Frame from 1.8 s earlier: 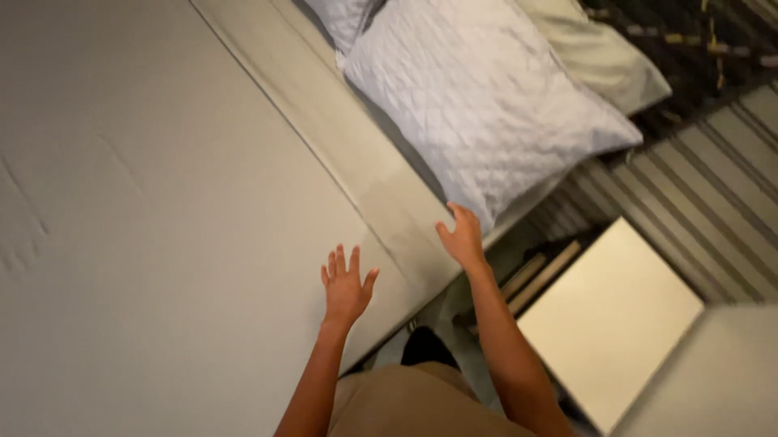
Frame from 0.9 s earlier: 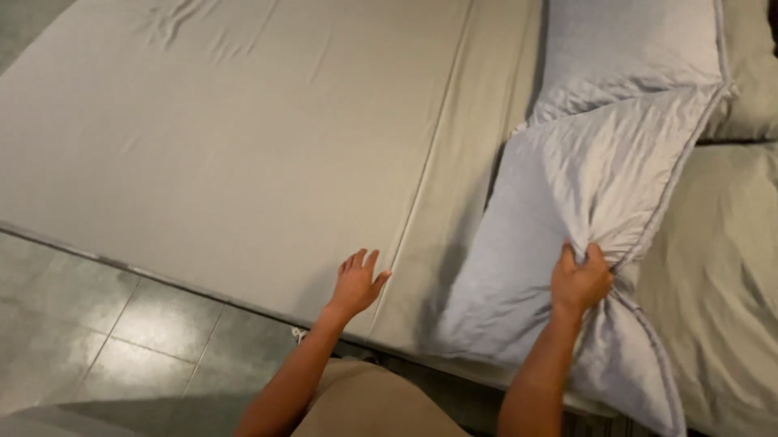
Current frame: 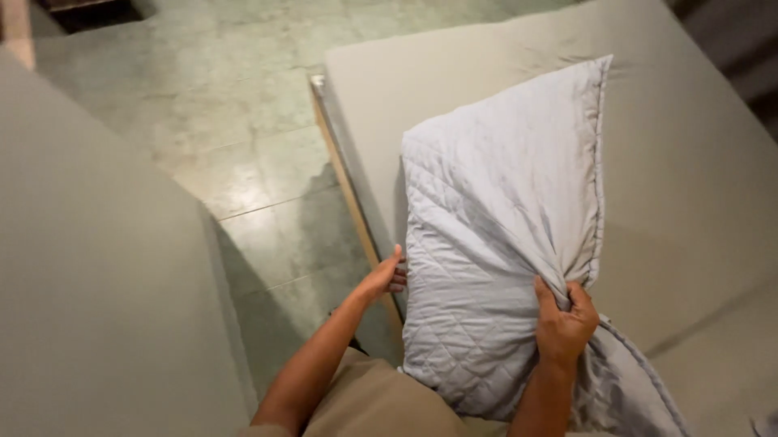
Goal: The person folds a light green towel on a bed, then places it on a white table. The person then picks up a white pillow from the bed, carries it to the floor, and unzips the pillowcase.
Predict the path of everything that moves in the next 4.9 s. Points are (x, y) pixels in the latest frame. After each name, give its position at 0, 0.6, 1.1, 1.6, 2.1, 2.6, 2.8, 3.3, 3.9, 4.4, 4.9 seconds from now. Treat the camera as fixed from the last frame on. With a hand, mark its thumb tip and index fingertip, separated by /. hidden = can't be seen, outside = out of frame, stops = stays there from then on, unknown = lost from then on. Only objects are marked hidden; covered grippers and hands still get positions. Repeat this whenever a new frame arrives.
white quilted pillow with zippered case: (504, 255) (478, 281) (452, 233) (428, 206) (392, 156) (365, 82) (359, 65) (356, 50) outside outside outside
left hand: (395, 247)/(410, 262) (386, 299)/(398, 307) (369, 288)/(385, 296) (356, 278)/(367, 288) (343, 235)/(351, 251) (328, 154)/(329, 179) (324, 135)/(327, 160) (323, 113)/(328, 139) (301, 52)/(309, 77) (280, 1)/(288, 24) outside/(314, 16)
right hand: (541, 283)/(552, 296) (514, 294)/(532, 307) (487, 228)/(503, 235) (461, 176)/(477, 181) (440, 139)/(455, 145) (410, 69)/(423, 77) (400, 53)/(413, 61) (401, 35)/(411, 42) outside outside outside/(355, 2)

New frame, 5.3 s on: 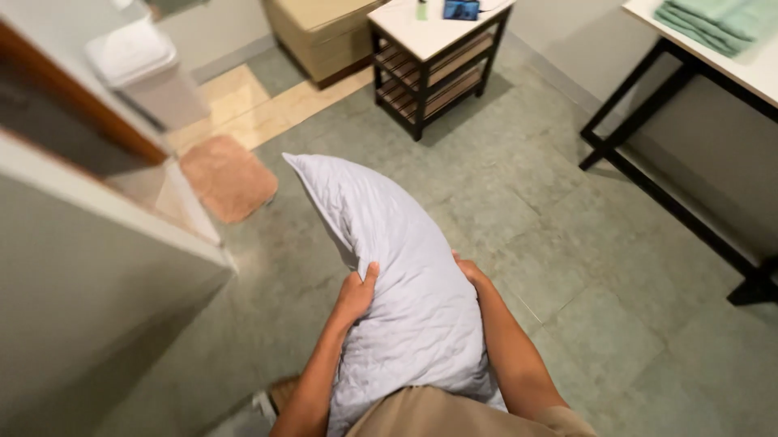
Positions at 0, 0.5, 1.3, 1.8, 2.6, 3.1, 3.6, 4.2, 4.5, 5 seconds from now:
white quilted pillow with zippered case: (401, 279) (412, 377) outside outside outside outside outside outside outside outside
left hand: (371, 267)/(371, 289) (362, 378)/(361, 392) outside outside outside outside outside outside outside outside
right hand: (457, 232)/(458, 250) (461, 329)/(470, 343) (521, 415)/(524, 423) outside outside outside outside outside outside outside

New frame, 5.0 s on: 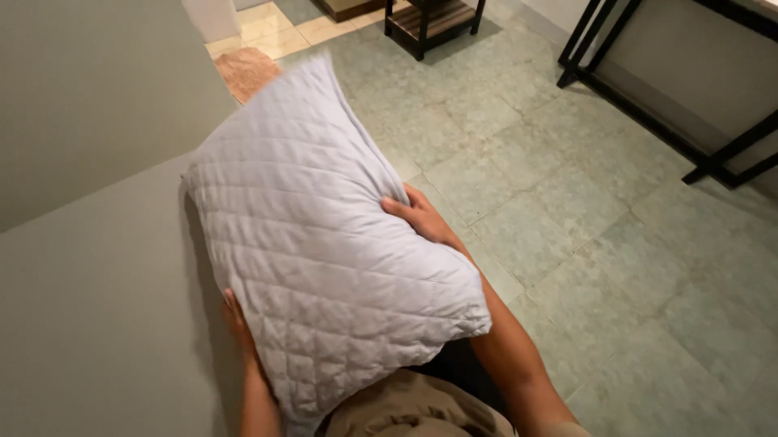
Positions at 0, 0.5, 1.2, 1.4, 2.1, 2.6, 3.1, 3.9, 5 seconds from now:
white quilted pillow with zippered case: (319, 243) (246, 218) (272, 234) (278, 211) (281, 219) (256, 209) (249, 199) (248, 199) (262, 212)
left hand: (229, 283)/(241, 290) (209, 321)/(226, 324) (217, 324)/(217, 327) (214, 315)/(221, 332) (247, 326)/(247, 333) (372, 237)/(351, 202) (376, 218)/(370, 221) (374, 204)/(362, 218) (372, 210)/(365, 216)
right hand: (381, 209)/(375, 191) (131, 270)/(108, 257) (232, 332)/(228, 326) (338, 269)/(341, 259) (422, 213)/(422, 212) (407, 210)/(407, 214) (408, 216)/(409, 217) (403, 211)/(406, 213) (410, 198)/(414, 199)

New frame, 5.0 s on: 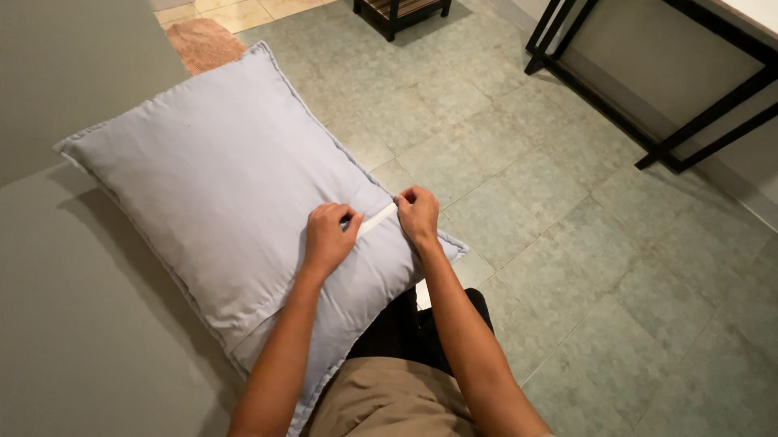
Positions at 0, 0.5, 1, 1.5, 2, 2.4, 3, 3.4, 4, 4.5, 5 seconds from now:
white quilted pillow with zippered case: (243, 218) (235, 221) (227, 214) (228, 206) (234, 209) (232, 220) (230, 214) (233, 208) (248, 212) (255, 206) (251, 205)
left hand: (362, 216)/(354, 222) (399, 205)/(388, 195) (392, 193)/(391, 200) (394, 195)/(390, 197) (397, 204)/(389, 196) (402, 200)/(395, 199) (402, 200)/(396, 205) (409, 177)/(407, 178) (374, 232)/(369, 226) (376, 233)/(370, 236) (372, 236)/(364, 247)
right hand: (396, 201)/(400, 201) (402, 196)/(402, 197) (403, 198)/(404, 199) (402, 201)/(404, 202) (398, 202)/(400, 202) (398, 202)/(400, 202) (383, 211)/(387, 211) (372, 221)/(373, 220) (374, 228)/(377, 228) (380, 227)/(378, 227) (379, 232)/(372, 226)

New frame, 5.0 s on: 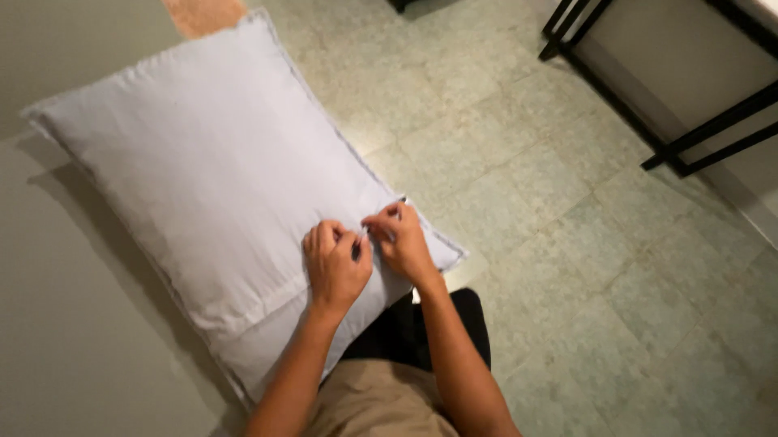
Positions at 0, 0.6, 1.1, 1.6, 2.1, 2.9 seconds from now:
white quilted pillow with zippered case: (237, 194) (250, 203) (246, 209) (250, 214) (232, 232) (243, 230)
left hand: (365, 237)/(355, 248) (343, 254)/(338, 268) (295, 282)/(290, 297) (279, 294)/(273, 306) (224, 341)/(219, 358) (218, 359)/(215, 367)
right hand: (373, 230)/(365, 224) (372, 220)/(364, 219) (367, 220)/(357, 218) (298, 263)/(292, 264) (278, 264)/(282, 264) (272, 254)/(279, 254)

